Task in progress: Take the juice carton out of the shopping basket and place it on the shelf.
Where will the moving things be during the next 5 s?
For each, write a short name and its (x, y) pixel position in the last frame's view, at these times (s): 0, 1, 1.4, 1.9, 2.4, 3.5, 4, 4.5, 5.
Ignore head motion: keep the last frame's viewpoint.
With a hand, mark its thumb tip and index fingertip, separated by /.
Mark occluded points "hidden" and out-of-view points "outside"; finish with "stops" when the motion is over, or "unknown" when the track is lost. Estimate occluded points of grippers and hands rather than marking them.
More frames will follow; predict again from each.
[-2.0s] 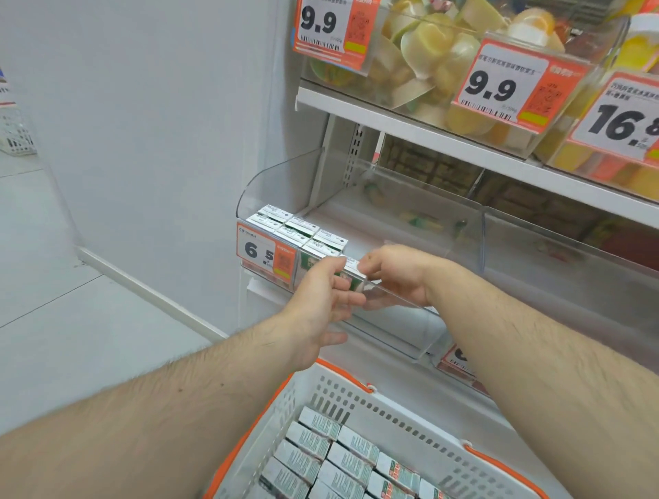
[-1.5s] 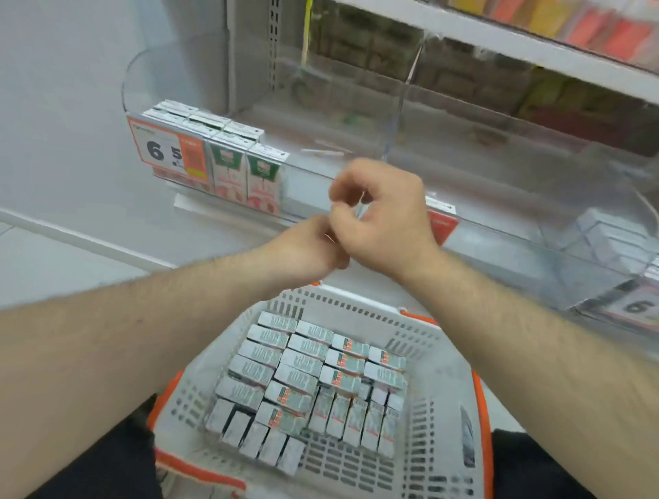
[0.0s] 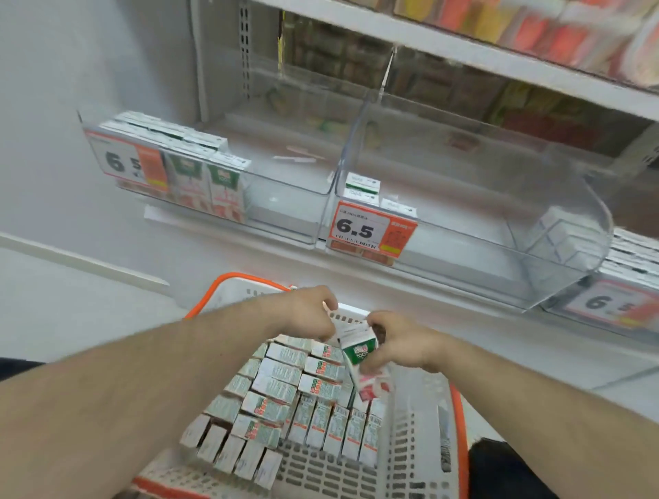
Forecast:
peach juice carton: (364, 362) (354, 231) (348, 206) (252, 141) (244, 154) stops
apple juice carton: (332, 314) (291, 210) (219, 209) (188, 185) (203, 184) (445, 166) (435, 234) (425, 242) (427, 241)
left hand: (326, 332)/(337, 307) (292, 222)/(328, 219) (211, 152)/(257, 200) (182, 148)/(232, 176) (195, 144)/(236, 172) (353, 175)/(357, 179) (375, 224)/(383, 197) (372, 223)/(380, 198) (346, 293)/(362, 278)
right hand: (362, 373)/(359, 343) (363, 227)/(346, 211) (353, 220)/(348, 183) (259, 139)/(252, 132) (246, 154)/(240, 160) (449, 155)/(454, 153) (432, 209)/(437, 216) (418, 197)/(414, 235) (390, 234)/(389, 218)

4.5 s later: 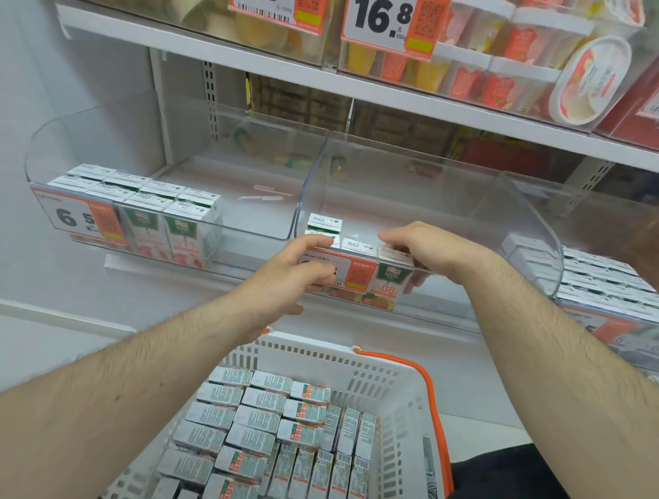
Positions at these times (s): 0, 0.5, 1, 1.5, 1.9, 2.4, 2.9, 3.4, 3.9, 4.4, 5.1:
apple juice carton: (299, 433) (299, 433) (299, 433) (288, 430) (299, 427) (317, 381) (351, 303) (396, 237) (444, 247) (427, 288) (428, 288)
apple juice carton: (304, 412) (304, 412) (304, 412) (291, 413) (308, 412) (295, 403) (315, 334) (331, 285) (333, 275) (340, 282) (369, 290)
apple juice carton: (310, 392) (310, 392) (310, 392) (297, 394) (318, 397) (278, 414) (292, 354) (291, 307) (303, 305) (310, 314) (324, 322)
left hand: (332, 266)/(339, 240) (311, 338)/(327, 321) (268, 394)/(273, 395) (273, 397)/(280, 398) (267, 402)/(276, 403) (297, 363)/(300, 364) (329, 298)/(342, 299) (327, 270)/(335, 254) (324, 256)/(345, 259) (338, 267)/(344, 249) (365, 258)/(353, 259)
right hand: (378, 235)/(378, 272) (344, 282)/(346, 263) (302, 426)/(309, 388) (287, 450)/(299, 381) (299, 449)/(310, 383) (306, 393)/(286, 395) (330, 285)/(329, 274) (384, 210)/(384, 207) (422, 243)/(437, 232) (439, 261)/(425, 282) (339, 278)/(344, 257)

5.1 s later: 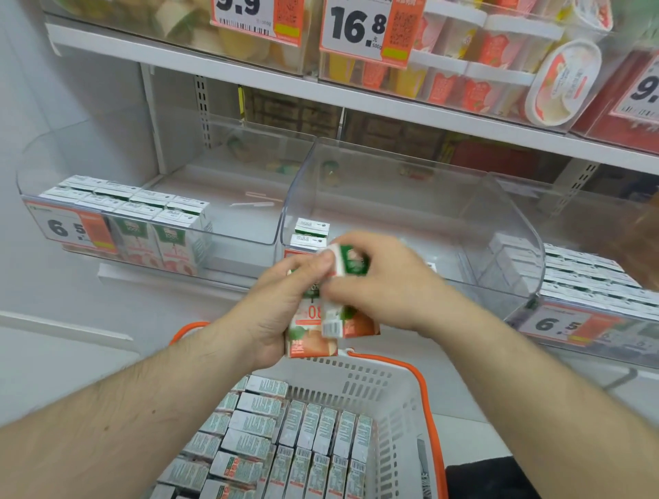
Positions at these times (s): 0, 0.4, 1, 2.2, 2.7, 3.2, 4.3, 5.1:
apple juice carton: (350, 291) (462, 280) (445, 298) stops
apple juice carton: (309, 324) (334, 310) (345, 314) (503, 247) (492, 312) (485, 315) hidden (475, 310)
left hand: (345, 260)/(337, 262) (345, 281)/(342, 252) (329, 248)/(355, 258) (353, 256)/(362, 242) (357, 262)/(363, 246) (359, 260)/(365, 245) (333, 278)/(335, 277) (356, 288)/(355, 286)
right hand: (320, 280)/(325, 260) (454, 270)/(460, 264) (430, 235)/(442, 267) (498, 236)/(502, 221) (496, 276)/(488, 281) (455, 251)/(478, 266) (333, 209)/(345, 254) (354, 211)/(369, 276)

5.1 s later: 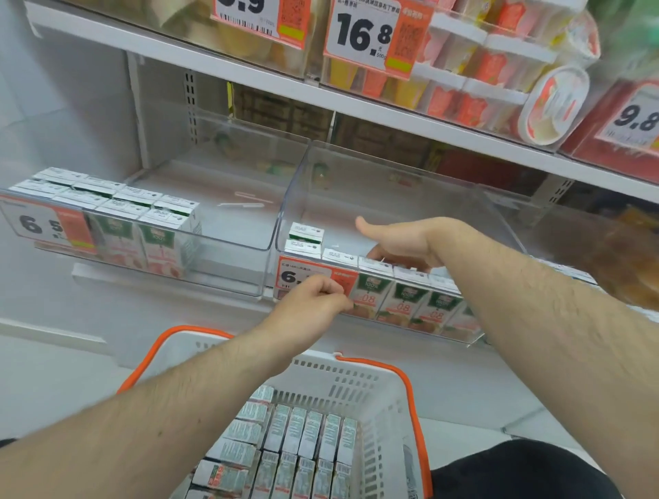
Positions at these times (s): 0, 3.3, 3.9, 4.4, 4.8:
pair of peach juice cartons: hidden outside (345, 397) (325, 313) (314, 309)
peach juice carton: hidden outside (323, 364) (267, 294) (262, 295)
left hand: (351, 296)/(350, 294) (200, 486)/(199, 495) (322, 413)/(325, 343) (296, 329)/(308, 300) (293, 323)/(319, 302)
right hand: (350, 218)/(361, 283) outside (315, 346)/(332, 371) (349, 325)/(317, 289) (318, 300)/(303, 276)

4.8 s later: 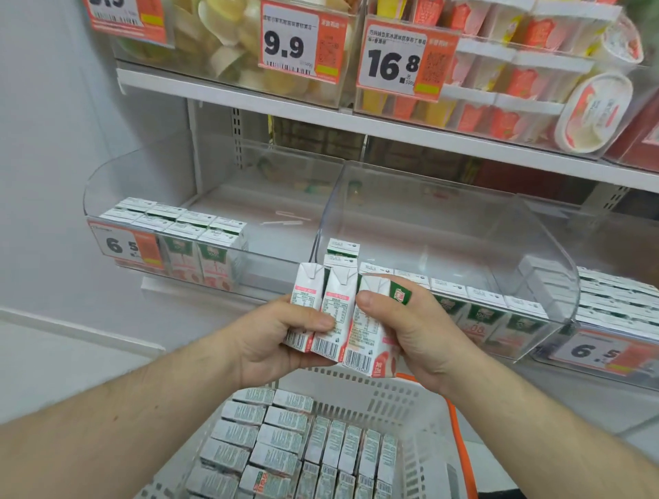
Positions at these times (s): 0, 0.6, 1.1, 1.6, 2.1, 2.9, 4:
pair of peach juice cartons: (352, 319) (343, 321) (344, 305) (275, 185) (263, 258) (263, 250) (260, 254)
peach juice carton: (305, 306) (291, 307) (274, 291) (167, 239) (175, 247) (187, 248) (264, 198)
left hand: (334, 332)/(357, 313) (327, 307)/(328, 309) (306, 340)/(312, 296) (205, 251)/(207, 242) (205, 262)/(213, 254) (213, 261)/(227, 248) (207, 223)/(235, 251)
right hand: (356, 310)/(341, 289) (347, 277)/(325, 285) (322, 289)/(341, 277) (258, 202)/(282, 153) (267, 245)/(258, 245) (239, 222)/(247, 257) (262, 170)/(270, 177)

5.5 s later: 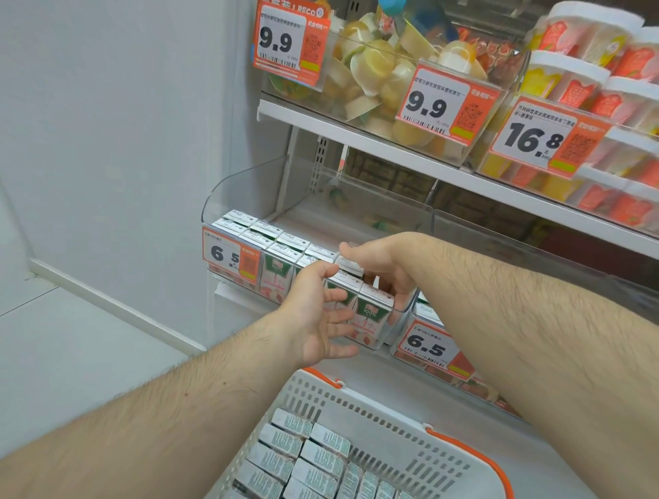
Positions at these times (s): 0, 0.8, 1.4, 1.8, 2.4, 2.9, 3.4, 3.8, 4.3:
pair of peach juice cartons: hidden hidden outside outside outside (327, 454) (421, 361) (431, 335) (431, 330)
apple juice carton: hidden hidden outside outside outside (388, 459) (533, 372) (536, 291) (507, 284)
left hand: (340, 272)/(354, 299) (336, 276)/(352, 299) (275, 450)/(267, 453) outside outside (320, 431)/(329, 418) (393, 315)/(404, 336) (398, 297)/(420, 312) (400, 295)/(418, 309)
right hand: (336, 245)/(364, 294) (345, 229)/(358, 261) (289, 476)/(298, 486) outside outside (378, 486)/(379, 408) (515, 422)/(466, 357) (499, 289)/(526, 272) (504, 265)/(495, 276)

